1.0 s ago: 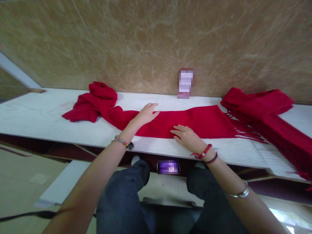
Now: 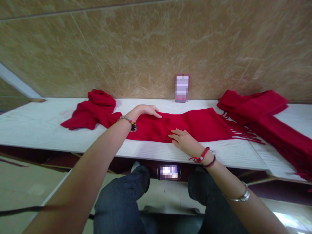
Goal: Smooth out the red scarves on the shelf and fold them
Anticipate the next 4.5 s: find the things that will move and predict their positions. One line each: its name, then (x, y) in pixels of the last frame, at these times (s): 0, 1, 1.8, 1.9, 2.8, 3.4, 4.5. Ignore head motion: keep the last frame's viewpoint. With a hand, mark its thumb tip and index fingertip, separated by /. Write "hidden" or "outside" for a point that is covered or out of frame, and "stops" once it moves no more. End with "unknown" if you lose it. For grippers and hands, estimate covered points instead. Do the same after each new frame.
red fringed scarf: (156, 127) (154, 124) (153, 122) (153, 121) (152, 124) (153, 123) (155, 123)
left hand: (159, 118)/(158, 117) (163, 132)/(164, 124) (165, 131)/(162, 126) (166, 127)/(163, 125) (173, 123)/(172, 117) (173, 123)/(171, 116) (156, 128)/(152, 125)
right hand: (173, 140)/(167, 137) (175, 134)/(174, 128) (198, 124)/(197, 118) (197, 122)/(196, 116) (191, 114)/(191, 108) (194, 117)/(194, 112) (176, 134)/(176, 126)

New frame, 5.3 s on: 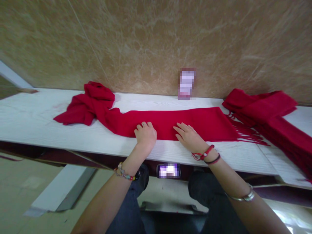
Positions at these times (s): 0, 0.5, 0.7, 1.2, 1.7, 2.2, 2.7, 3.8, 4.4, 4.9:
left hand: (152, 128)/(148, 127) (151, 129)/(152, 124) (149, 128)/(147, 125) (145, 129)/(146, 126) (143, 126)/(145, 126) (143, 126)/(145, 126) (143, 125)/(145, 125) (144, 125)/(146, 125) (144, 127)/(145, 123) (146, 129)/(145, 122)
right hand: (177, 135)/(173, 128) (177, 135)/(173, 128) (178, 133)/(175, 127) (150, 111)/(149, 109) (147, 114)/(147, 111) (146, 111)/(147, 111) (146, 111)/(148, 108) (145, 110)/(145, 107) (145, 107)/(144, 106) (149, 109)/(149, 109)

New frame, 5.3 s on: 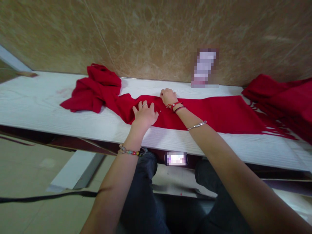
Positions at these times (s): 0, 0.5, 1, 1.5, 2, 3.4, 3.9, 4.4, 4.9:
left hand: (157, 110)/(153, 104) (157, 108)/(152, 102) (152, 102)/(151, 97) (150, 102)/(150, 96) (149, 102)/(148, 96) (151, 102)/(153, 96) (151, 103)/(153, 96) (151, 103)/(153, 97) (159, 109)/(159, 102)
right hand: (161, 95)/(160, 96) (165, 96)/(160, 96) (163, 96)/(160, 96) (152, 98)/(152, 95) (185, 106)/(186, 98) (183, 108)/(183, 98) (208, 105)/(208, 99) (210, 104)/(211, 95) unknown

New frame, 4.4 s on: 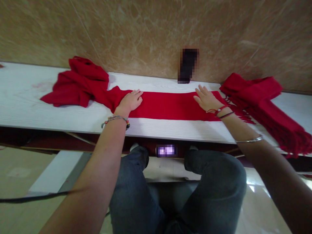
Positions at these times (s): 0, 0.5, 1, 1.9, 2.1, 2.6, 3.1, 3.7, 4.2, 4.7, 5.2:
red fringed scarf: (152, 105) (154, 105) (158, 103) (158, 103) (157, 104) (158, 105) (162, 103) stops
left hand: (140, 98)/(142, 92) (148, 103)/(148, 97) unknown

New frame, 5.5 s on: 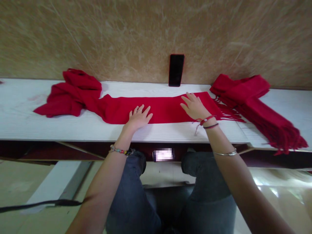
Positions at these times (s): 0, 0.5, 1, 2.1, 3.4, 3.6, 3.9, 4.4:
left hand: (152, 113)/(149, 107) (153, 108)/(148, 102) (154, 107)/(150, 101) (154, 114)/(157, 109) (157, 99)/(158, 98) (156, 99)/(158, 98) (154, 95)/(155, 91) (148, 95)/(141, 90)
right hand: (182, 104)/(182, 98) (179, 103)/(178, 99) (200, 95)/(199, 93) (175, 105)/(172, 94) (169, 78)/(181, 63) (174, 82)/(181, 67) (176, 83)/(180, 68) (168, 74)/(181, 58)

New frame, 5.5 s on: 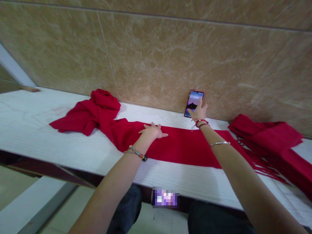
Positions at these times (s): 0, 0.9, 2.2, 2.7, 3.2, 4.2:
left hand: (170, 134)/(161, 125) (169, 134)/(160, 124) (156, 152)/(166, 149) (166, 152)/(169, 153) (163, 154)/(167, 156) (167, 169)/(172, 160)
right hand: (189, 110)/(201, 98) (174, 150)/(174, 139) (197, 164)/(185, 159) (195, 158)/(192, 160) (204, 160)/(200, 162) (185, 173)/(177, 159)

